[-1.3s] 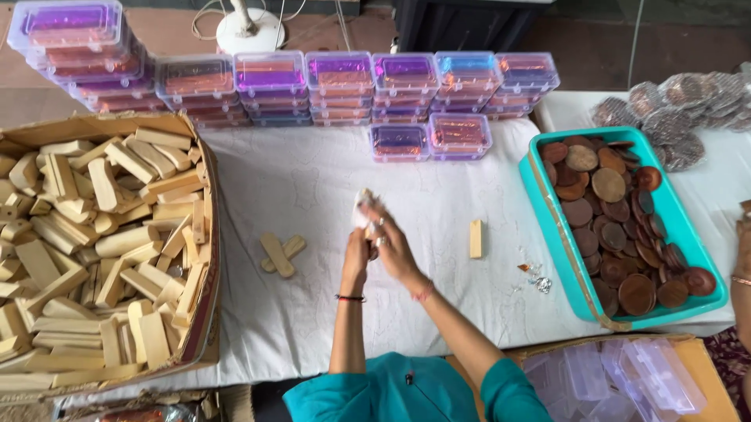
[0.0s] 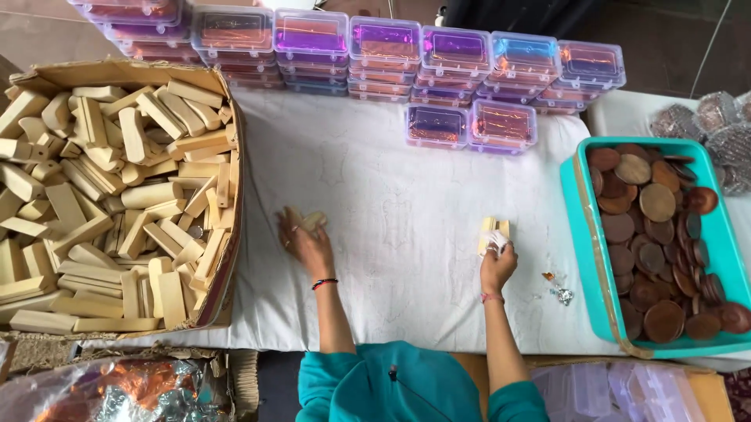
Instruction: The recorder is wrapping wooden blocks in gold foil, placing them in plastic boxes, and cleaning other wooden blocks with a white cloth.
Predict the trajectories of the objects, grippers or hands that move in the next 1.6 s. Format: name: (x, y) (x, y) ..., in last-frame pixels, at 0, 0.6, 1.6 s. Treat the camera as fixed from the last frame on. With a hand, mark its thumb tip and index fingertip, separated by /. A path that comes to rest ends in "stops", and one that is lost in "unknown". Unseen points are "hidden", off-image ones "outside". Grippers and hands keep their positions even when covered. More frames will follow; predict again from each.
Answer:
white cloth: (498, 240) (400, 213) (405, 190)
pale wooden block: (302, 222) (427, 198) (410, 228)
left hand: (317, 225)/(288, 209) (408, 212)/(411, 187) (392, 213)/(396, 190)
right hand: (492, 244)/(500, 237) (412, 230)/(412, 208) (404, 229)/(399, 212)

